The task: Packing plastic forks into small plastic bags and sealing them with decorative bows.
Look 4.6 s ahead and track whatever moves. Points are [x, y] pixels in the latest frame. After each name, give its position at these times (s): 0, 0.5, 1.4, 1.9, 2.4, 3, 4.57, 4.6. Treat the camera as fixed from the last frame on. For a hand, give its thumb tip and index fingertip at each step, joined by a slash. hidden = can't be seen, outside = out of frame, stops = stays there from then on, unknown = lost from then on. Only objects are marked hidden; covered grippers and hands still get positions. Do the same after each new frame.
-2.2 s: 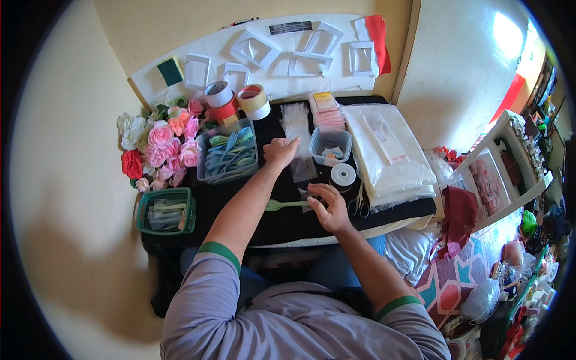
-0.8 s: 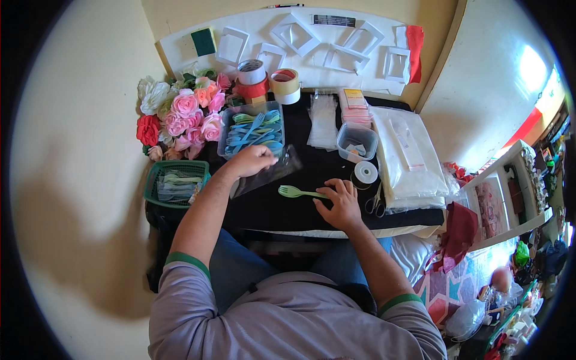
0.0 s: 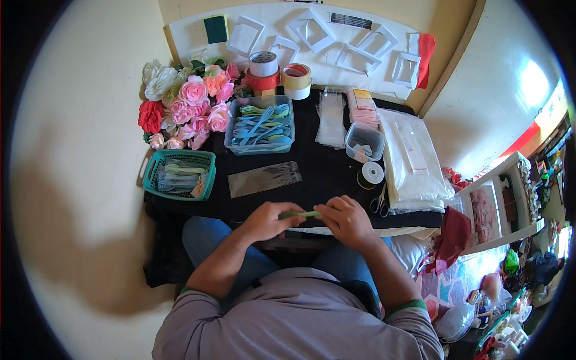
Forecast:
green plastic fork and spoon set: [301, 214] [300, 245] [331, 228] [331, 230] [343, 223] [376, 203] [329, 227] [329, 227]
small clear plastic bag: [265, 179] [265, 179] [265, 179] [266, 179] [277, 185] [304, 228] [320, 241] [320, 240]
left hand: [302, 220]/[302, 212] [280, 250]/[288, 245] [318, 235]/[319, 230] [288, 177]/[282, 167] [290, 182]/[283, 178] [306, 217]/[302, 215] [323, 239]/[325, 229] [323, 239]/[325, 229]
right hand: [324, 218]/[319, 208] [313, 238]/[312, 230] [351, 220]/[358, 208] [356, 220]/[362, 212] [370, 213]/[374, 203] [404, 205]/[410, 194] [353, 212]/[348, 195] [354, 212]/[349, 194]

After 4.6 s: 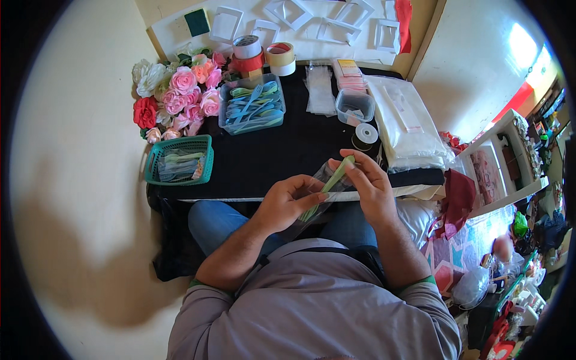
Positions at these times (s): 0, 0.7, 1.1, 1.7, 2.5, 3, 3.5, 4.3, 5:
green plastic fork and spoon set: [328, 186] [324, 198] [313, 211] [310, 213] [318, 217] [331, 186] [322, 185] [309, 189] [274, 157]
small clear plastic bag: [318, 193] [317, 199] [312, 201] [312, 203] [322, 204] [335, 178] [324, 180] [315, 184] [277, 156]
left hand: [324, 199]/[324, 190] [322, 196]/[325, 192] [319, 193]/[322, 189] [322, 195]/[325, 191] [327, 204]/[327, 184] [303, 195]/[305, 187] [289, 189]/[287, 175] [280, 184]/[285, 185] [254, 158]/[249, 157]
right hand: [350, 166]/[342, 151] [355, 178]/[346, 156] [334, 200]/[330, 174] [334, 200]/[332, 185] [337, 185]/[336, 186] [370, 169]/[368, 171] [362, 174]/[362, 176] [347, 179]/[345, 180] [368, 168]/[373, 167]

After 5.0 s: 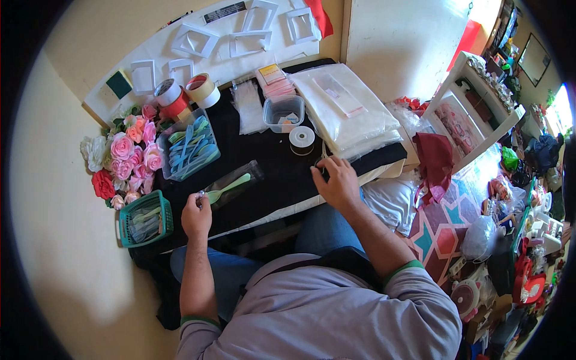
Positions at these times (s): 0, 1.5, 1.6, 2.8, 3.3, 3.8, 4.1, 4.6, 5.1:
scissors: [324, 157] [313, 185] [306, 191] [284, 189] [284, 190] [325, 156] [324, 152] [323, 156] [323, 160]
gold twist tie piece: hidden [285, 172] [279, 177] [268, 181] [266, 182] [265, 181] [265, 183] [265, 183] [259, 189]
left hand: [206, 196]/[202, 196] [274, 180]/[270, 180] [268, 183]/[264, 185] [261, 189]/[259, 192] [256, 186]/[261, 191] [255, 188]/[260, 193] stops
right hand: [314, 171]/[320, 168] [316, 192]/[315, 184] [310, 196]/[306, 191] [284, 191]/[282, 189] [283, 195]/[281, 189] [325, 169]/[328, 157] [326, 162]/[330, 156] [303, 148]/[305, 141] [264, 184]/[265, 185]

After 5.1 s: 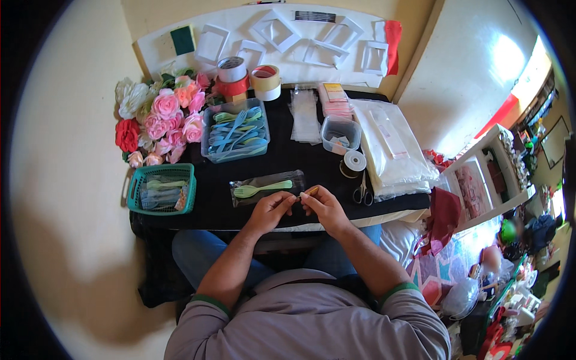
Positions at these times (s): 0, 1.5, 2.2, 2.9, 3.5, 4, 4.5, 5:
gold twist tie piece: [299, 198] [318, 189] [320, 186] [316, 197] [312, 198] [311, 198] [311, 195] [312, 192]
pink heart-shaped tag: hidden [335, 143] [319, 149] [305, 194] [305, 195] [305, 195] [309, 198] [307, 201]
left hand: [293, 199]/[298, 200] [335, 145]/[333, 142] [326, 154]/[327, 147] [309, 197]/[310, 201] [308, 199]/[311, 197] [309, 200]/[311, 195] [312, 203]/[313, 196] [312, 206]/[315, 193]
right hand: [306, 195]/[304, 196] [320, 186]/[324, 190] [321, 184]/[324, 189] [319, 206]/[322, 202] [316, 208]/[317, 205] [316, 208]/[319, 207] [316, 206]/[318, 202] [315, 206]/[316, 198]

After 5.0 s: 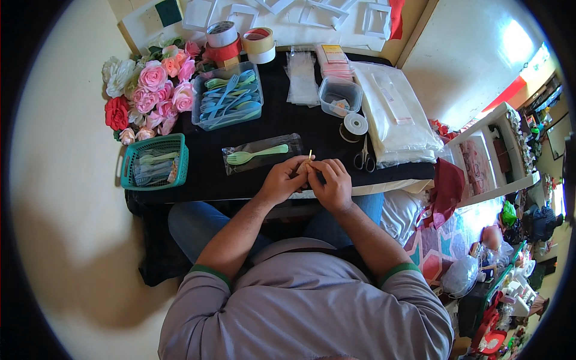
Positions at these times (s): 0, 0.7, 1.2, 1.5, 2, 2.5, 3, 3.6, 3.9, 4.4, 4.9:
green plastic fork and spoon set: [257, 154] [257, 154] [257, 154] [257, 154] [257, 154] [257, 154] [257, 154] [266, 152] [271, 151] [267, 152] [294, 189]
small clear plastic bag: [262, 153] [262, 153] [262, 153] [262, 153] [262, 153] [262, 153] [262, 153] [268, 150] [272, 148] [271, 149] [296, 179]
gold twist tie piece: [310, 157] [311, 159] [312, 161] [313, 162] [312, 156] [315, 155] [313, 155] [328, 146] [322, 139] stops
pink heart-shaped tag: [304, 166] [303, 169] [304, 169] [306, 170] [305, 169] [306, 168] [306, 168] [320, 159] [315, 152] stops
left hand: [309, 171]/[313, 158] [310, 173]/[313, 156] [309, 173]/[312, 168] [310, 172]/[313, 170] [311, 172]/[313, 168] [312, 174]/[315, 165] [312, 175]/[314, 165] [311, 172]/[312, 162] [277, 144]/[274, 126] [281, 151]/[277, 145] [301, 173]/[302, 154]
right hand: [312, 171]/[314, 163] [311, 168]/[315, 164] [312, 171]/[314, 167] [313, 174]/[315, 169] [314, 170]/[317, 166] [316, 164]/[319, 162] [316, 163]/[319, 161] [326, 152]/[329, 152] [323, 145]/[326, 145] [327, 145]/[333, 137] [317, 165]/[315, 160]

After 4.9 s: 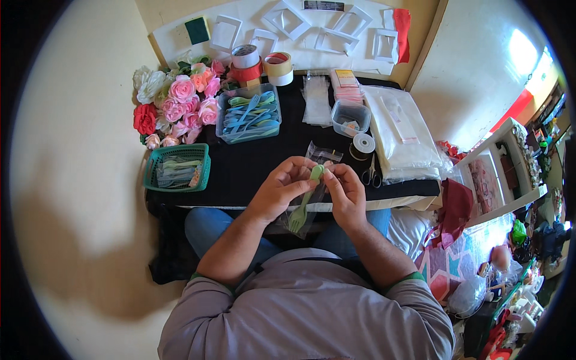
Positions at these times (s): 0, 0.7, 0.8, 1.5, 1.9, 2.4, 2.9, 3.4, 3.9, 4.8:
green plastic fork and spoon set: [306, 199] [308, 235] [308, 236] [312, 229] [307, 223] [305, 227] [303, 224] [302, 225] [299, 224] [297, 227]
small clear plastic bag: [308, 191] [306, 227] [306, 228] [310, 223] [306, 218] [304, 222] [302, 218] [303, 220] [300, 220] [298, 222]
left hand: [312, 182]/[314, 166] [298, 200]/[298, 197] [297, 200]/[298, 198] [303, 205]/[304, 202] [303, 204]/[303, 202] [297, 203]/[299, 201] [296, 197]/[300, 194] [301, 201]/[305, 195] [300, 200]/[305, 198] [297, 205]/[302, 203]
right hand: [327, 176]/[325, 172] [317, 200]/[315, 193] [319, 200]/[316, 194] [319, 206]/[315, 203] [316, 203]/[311, 200] [313, 204]/[310, 201] [312, 207]/[312, 203] [315, 203]/[315, 199] [313, 205]/[311, 202] [310, 206]/[309, 199]

